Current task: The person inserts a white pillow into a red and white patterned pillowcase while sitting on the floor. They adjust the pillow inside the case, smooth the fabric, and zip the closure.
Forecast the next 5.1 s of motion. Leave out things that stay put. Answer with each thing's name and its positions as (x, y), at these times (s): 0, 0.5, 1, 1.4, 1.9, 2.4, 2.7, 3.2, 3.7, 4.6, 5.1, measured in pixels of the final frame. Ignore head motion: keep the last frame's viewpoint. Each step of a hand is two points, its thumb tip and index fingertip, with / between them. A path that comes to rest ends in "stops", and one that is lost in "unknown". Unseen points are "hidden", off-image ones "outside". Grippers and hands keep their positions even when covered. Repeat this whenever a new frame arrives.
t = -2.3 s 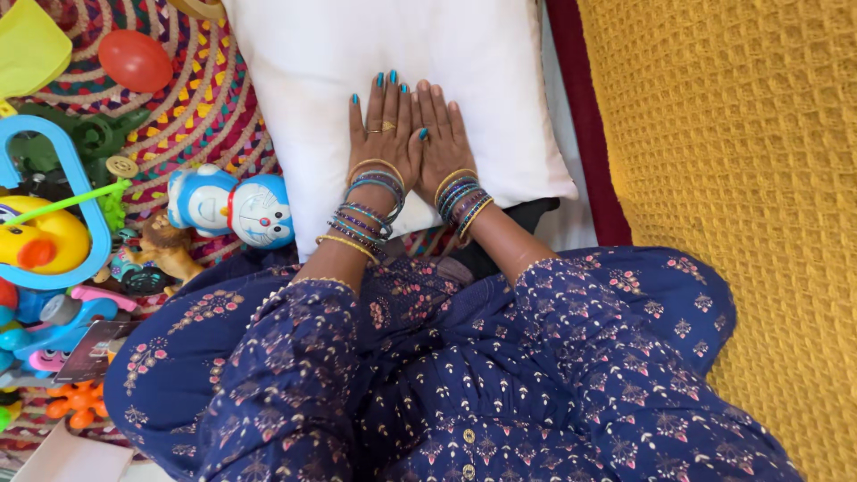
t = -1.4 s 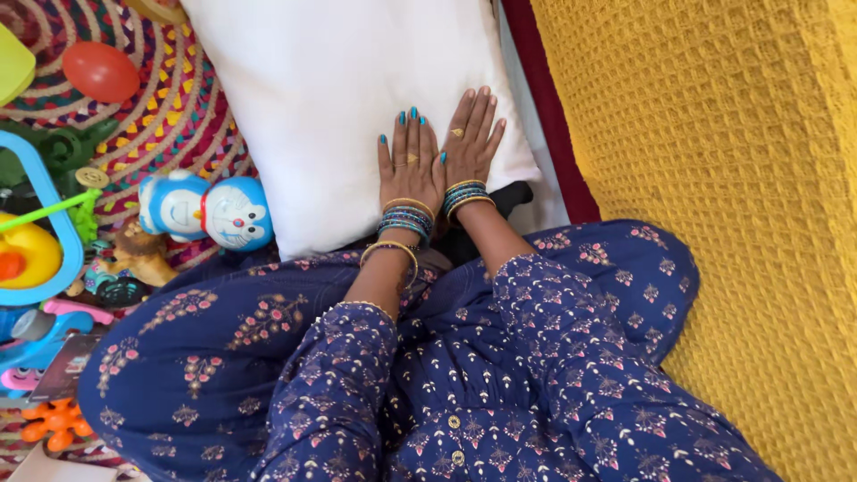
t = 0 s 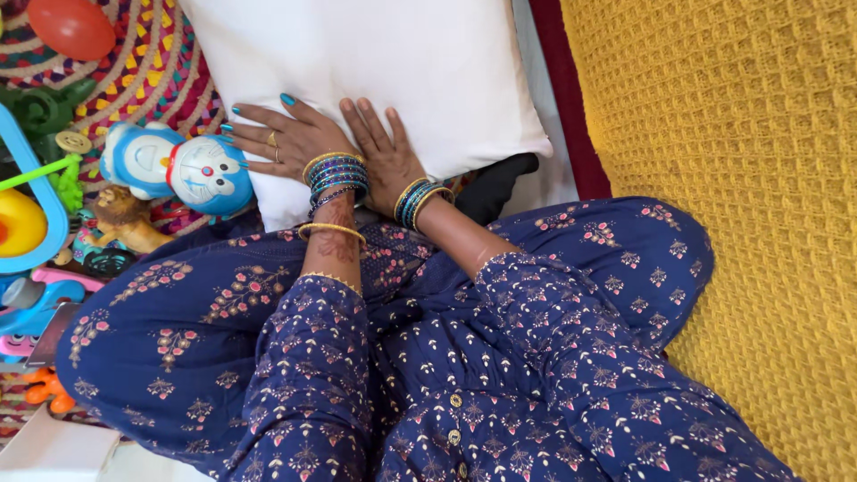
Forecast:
red and white patterned pillow: (364, 67) (357, 17) outside outside (342, 6) outside (364, 2) (356, 7) (344, 17) (329, 26) (346, 24)
left hand: (286, 100)/(235, 109) (287, 86)/(233, 93) (213, 57)/(214, 52) (184, 41)/(225, 25) (213, 88)/(242, 60) (365, 102)/(286, 76) (447, 114)/(417, 67) (436, 112)/(395, 64) (293, 73)/(229, 79) (262, 41)/(214, 28) (323, 33)/outside
right hand: (352, 177)/(345, 120) (358, 191)/(333, 109) (425, 43)/outside outside outside (397, 72)/(433, 14) (428, 80)/(455, 34) (412, 80)/(443, 32) (321, 135)/(300, 79) (309, 71)/(299, 5) (328, 54)/outside

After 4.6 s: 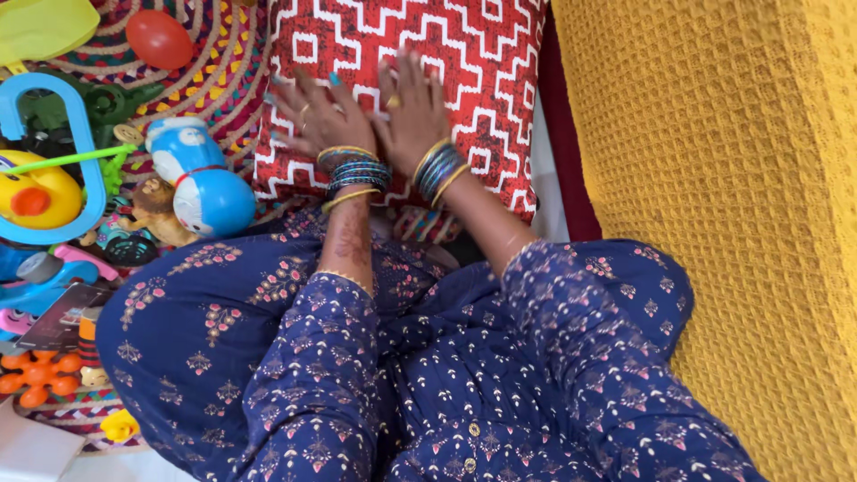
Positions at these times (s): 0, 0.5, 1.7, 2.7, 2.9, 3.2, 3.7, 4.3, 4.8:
red and white patterned pillow: (402, 83) (413, 84) (410, 77) (425, 88) (433, 89) (431, 97) (431, 96) (432, 78) (422, 90)
left hand: (342, 84)/(302, 65) (392, 87)/(364, 53) (372, 25)/outside (500, 99)/(485, 59) (532, 101)/(512, 61) (571, 133)/(547, 74) (562, 139)/(540, 85) (496, 222)/(495, 166) (476, 213)/(486, 175)
right hand: (375, 116)/(382, 62) (390, 105)/(390, 53) (363, 53)/outside (480, 94)/(511, 37) (503, 77)/(523, 33) (537, 74)/(558, 42) (532, 83)/(555, 59) (496, 188)/(527, 154) (475, 214)/(507, 172)

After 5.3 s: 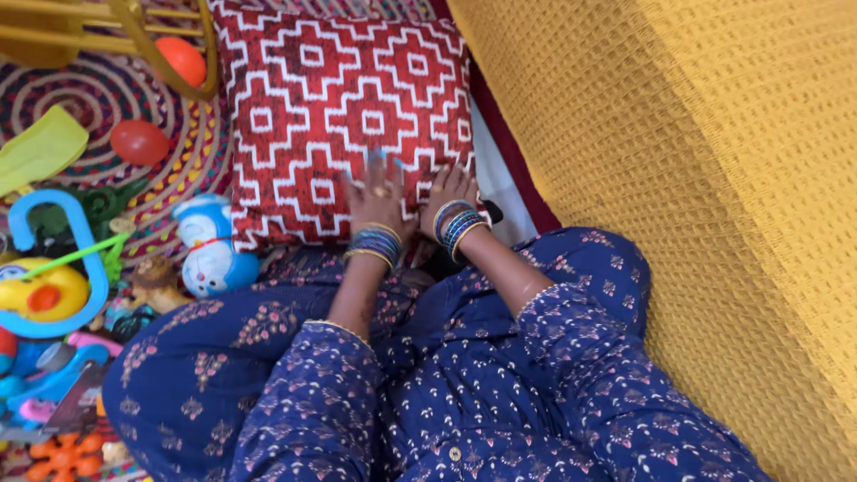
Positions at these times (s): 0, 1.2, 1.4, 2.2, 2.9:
red and white patterned pillow: (351, 123) (346, 121) (343, 111) (355, 94) outside
left hand: (416, 223)/(393, 164) (376, 214)/(337, 160) (314, 155)/(268, 140) (235, 127)/(224, 144) (182, 54)/(193, 49)
right hand: (424, 220)/(445, 171) (388, 190)/(388, 141) (435, 124)/(469, 103) (453, 85)/(466, 85) outside

